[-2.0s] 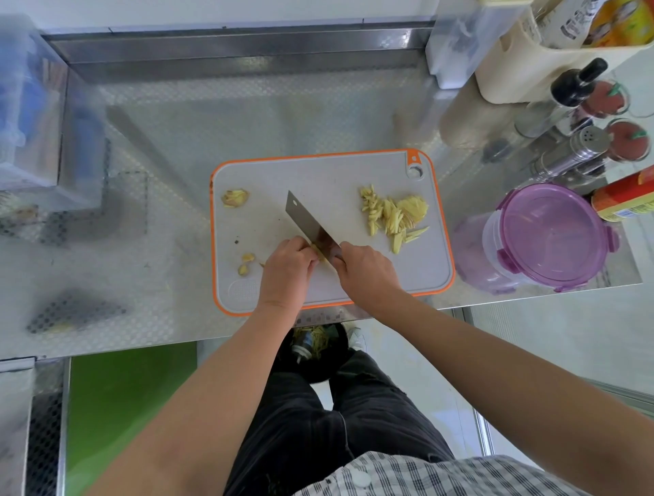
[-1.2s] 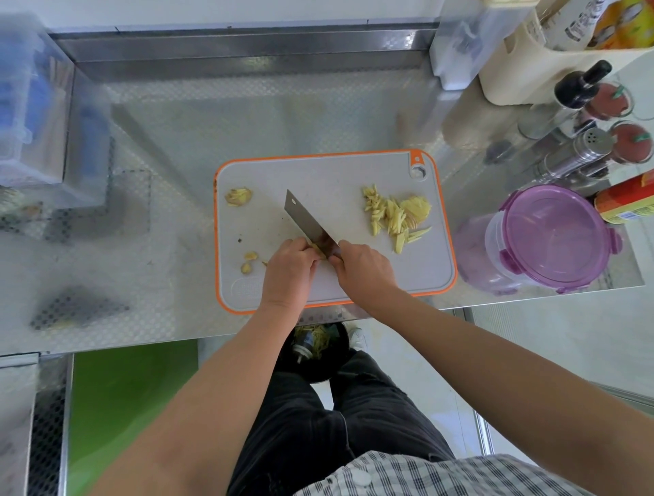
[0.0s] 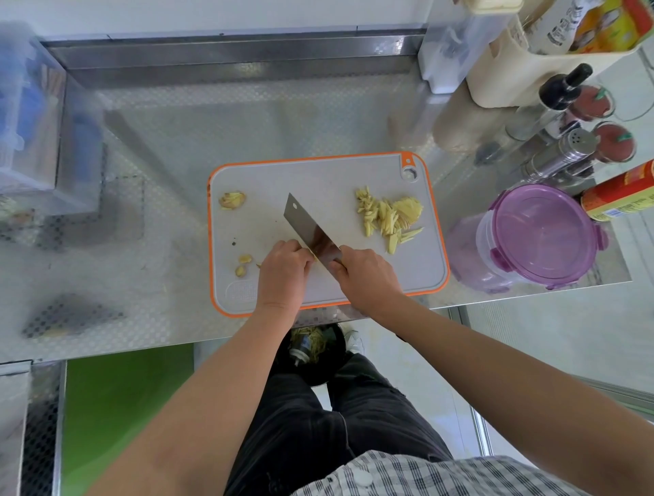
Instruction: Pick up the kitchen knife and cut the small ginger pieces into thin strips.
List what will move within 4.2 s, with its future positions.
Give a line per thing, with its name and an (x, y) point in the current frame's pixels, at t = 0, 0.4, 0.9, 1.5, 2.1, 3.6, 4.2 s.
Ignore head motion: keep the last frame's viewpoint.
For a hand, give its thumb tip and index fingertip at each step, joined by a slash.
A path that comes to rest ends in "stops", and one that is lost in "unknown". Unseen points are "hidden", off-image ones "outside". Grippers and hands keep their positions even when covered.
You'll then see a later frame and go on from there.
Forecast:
cleaver with black handle: (314, 232) (310, 235) (304, 232) (309, 235) (303, 235) (312, 226) (302, 239)
left hand: (304, 268)/(307, 269) (302, 267)/(307, 269) (306, 252)/(304, 252) (313, 253)/(307, 257) (310, 256)/(306, 255) (306, 255)/(305, 255) (302, 259)/(305, 261)

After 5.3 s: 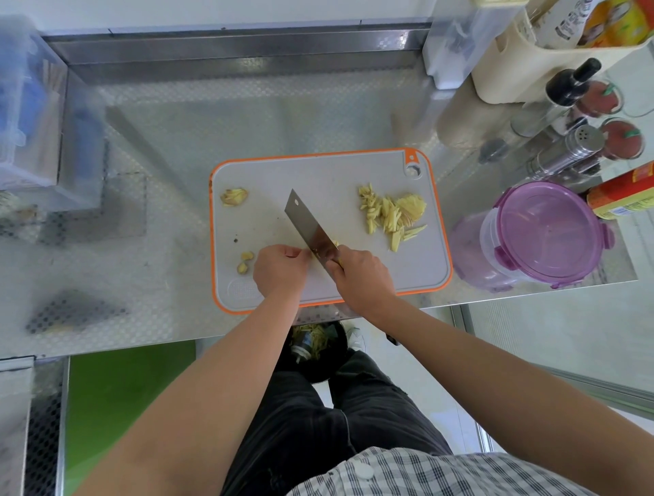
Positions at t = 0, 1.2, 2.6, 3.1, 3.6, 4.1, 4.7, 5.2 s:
cleaver with black handle: (312, 229) (304, 237) (320, 200) (329, 224) (327, 240) (325, 244) (323, 239) (319, 239)
small ginger piece: (312, 254) (328, 242) hidden hidden hidden hidden hidden hidden
knobby ginger chunk: (234, 196) (234, 196) (251, 199) (314, 248) (307, 250) (310, 252) stops
left hand: (311, 246)/(309, 256) (289, 247)/(290, 252) (247, 212)/(245, 202) (307, 260)/(312, 243) (307, 259)/(301, 242) (314, 245)/(308, 251) (313, 252)/(307, 255) (312, 254)/(307, 254)
right hand: (331, 258)/(344, 266) (321, 265)/(330, 275) (332, 222)/(346, 231) (345, 249)/(357, 255) (346, 262)/(362, 269) (345, 268)/(357, 275) (343, 264)/(354, 270) (341, 265)/(349, 272)

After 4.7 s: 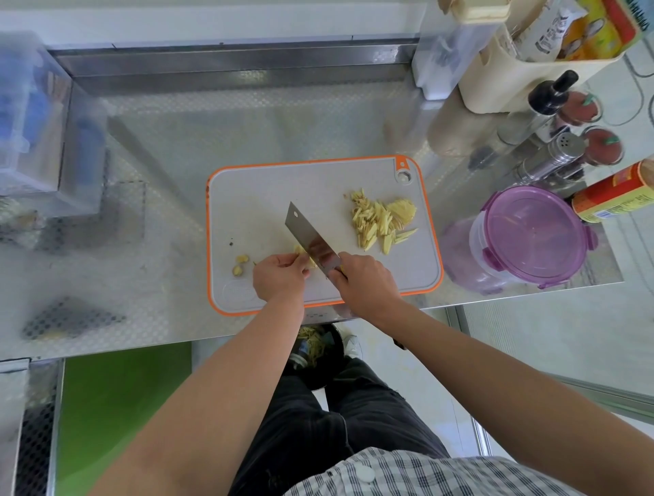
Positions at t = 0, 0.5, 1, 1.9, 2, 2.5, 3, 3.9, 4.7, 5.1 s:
cleaver with black handle: (315, 241) (312, 242) (312, 234) (310, 230) (309, 234) (302, 232) (309, 234) (309, 222) (298, 232) (304, 234)
right hand: (335, 266)/(345, 272) (333, 267)/(341, 274) (332, 264)/(343, 275) (331, 258)/(343, 270) (331, 260)/(345, 271) (318, 262)/(330, 271) (326, 263)/(341, 273) (323, 250)/(333, 260) (316, 261)/(326, 270) (321, 262)/(336, 272)

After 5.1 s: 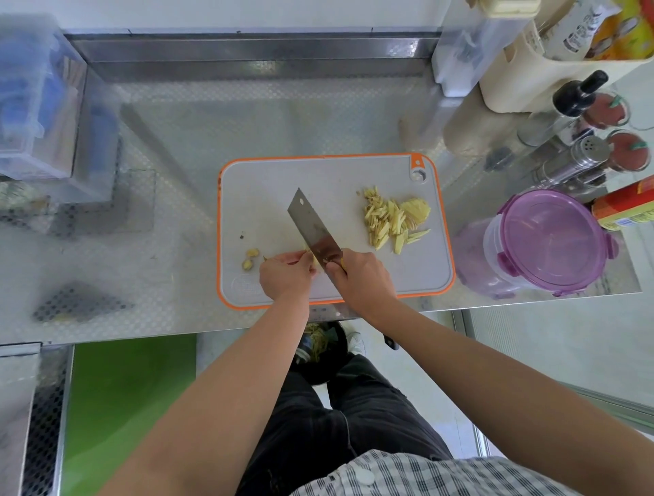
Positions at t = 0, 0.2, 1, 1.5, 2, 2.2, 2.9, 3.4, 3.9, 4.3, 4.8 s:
cleaver with black handle: (316, 230) (316, 231) (314, 222) (314, 232) (314, 234) (316, 234) (313, 229) (305, 227) (305, 235) (348, 216) (362, 204)
knobby ginger chunk: (314, 260) (314, 259) (313, 260) (305, 255) (307, 253) (308, 254) (306, 253) (313, 256) (329, 243) hidden hidden
left hand: (310, 255)/(310, 254) (310, 257)/(310, 254) (311, 253)/(311, 252) (304, 252)/(303, 259) (306, 250)/(306, 258) (308, 249)/(308, 256) (306, 250)/(304, 255) (305, 252)/(306, 255) (288, 256)/(295, 265) (298, 253)/(298, 247) (317, 245)/(320, 238)
right hand: (333, 260)/(347, 271) (333, 260)/(347, 270) (326, 253)/(338, 264) (331, 260)/(345, 271) (332, 262)/(347, 271) (333, 262)/(345, 271) (330, 258)/(343, 268) (323, 255)/(333, 264) (321, 263)/(334, 272) (356, 238)/(364, 247) (377, 233)/(386, 242)

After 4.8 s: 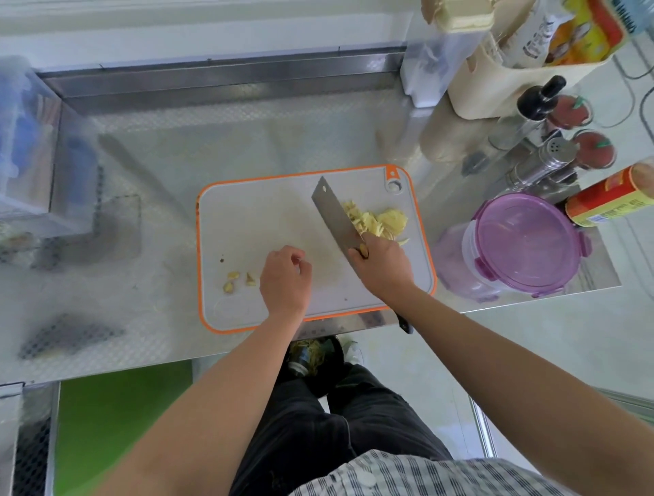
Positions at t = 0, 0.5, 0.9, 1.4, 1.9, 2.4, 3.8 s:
cleaver with black handle: (339, 219) (413, 204) (403, 209) (325, 215) (320, 238) (304, 231) (278, 224)
pile of ginger strips: (375, 224) (372, 232) (364, 236) (362, 230) stops
left hand: (299, 262)/(301, 254) (345, 240)/(342, 226) (334, 226)/(333, 220) (326, 231)/(335, 246) (320, 245)/(322, 260) (301, 239)/(304, 253) (268, 234)/(273, 253)
right hand: (356, 247)/(366, 255) (432, 232)/(429, 224) (412, 235)/(409, 219) (354, 238)/(335, 205) (349, 239)/(344, 215) (357, 251)/(341, 230) (337, 248)/(336, 246)

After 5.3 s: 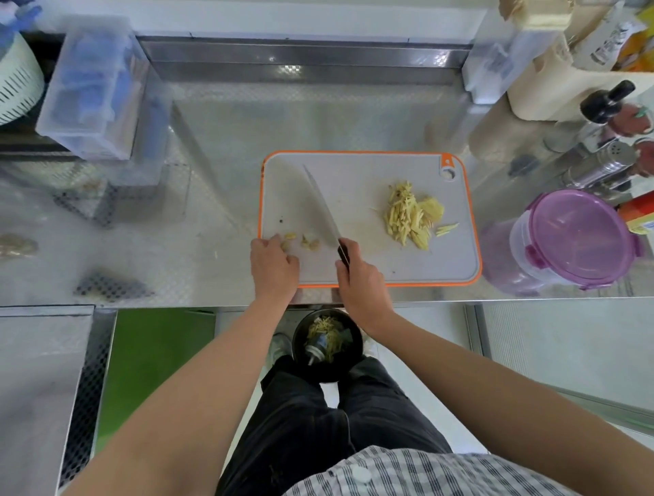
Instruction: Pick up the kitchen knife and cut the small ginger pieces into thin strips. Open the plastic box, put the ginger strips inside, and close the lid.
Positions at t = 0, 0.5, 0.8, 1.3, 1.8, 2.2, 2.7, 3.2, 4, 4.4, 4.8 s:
cleaver with black handle: (329, 217) (307, 235) (303, 230) (373, 202) (404, 205) (481, 199) (455, 210) (378, 181) (333, 196) stops
round plastic box with purple lid: (577, 239) (577, 239) (577, 239) (577, 239) (577, 239) (577, 239) (577, 239) (577, 239) (577, 239) (577, 239) (564, 246)
left hand: (286, 255)/(279, 239) (289, 253)/(294, 238) (288, 253)/(292, 237) (327, 238)/(333, 214) (348, 245)/(352, 221) (388, 238)/(387, 209) (398, 237)/(396, 208) (347, 234)/(351, 217) (322, 240)/(318, 241) (485, 242)/(470, 252) (516, 257)/(518, 265)
right hand: (339, 260)/(340, 240) (326, 268)/(325, 250) (322, 266)/(323, 250) (389, 236)/(388, 241) (417, 242)/(413, 245) (476, 244)/(478, 233) (456, 239)/(457, 230) (403, 221)/(396, 198) (364, 228)/(360, 217) (523, 263)/(542, 236) (556, 275)/(563, 246)

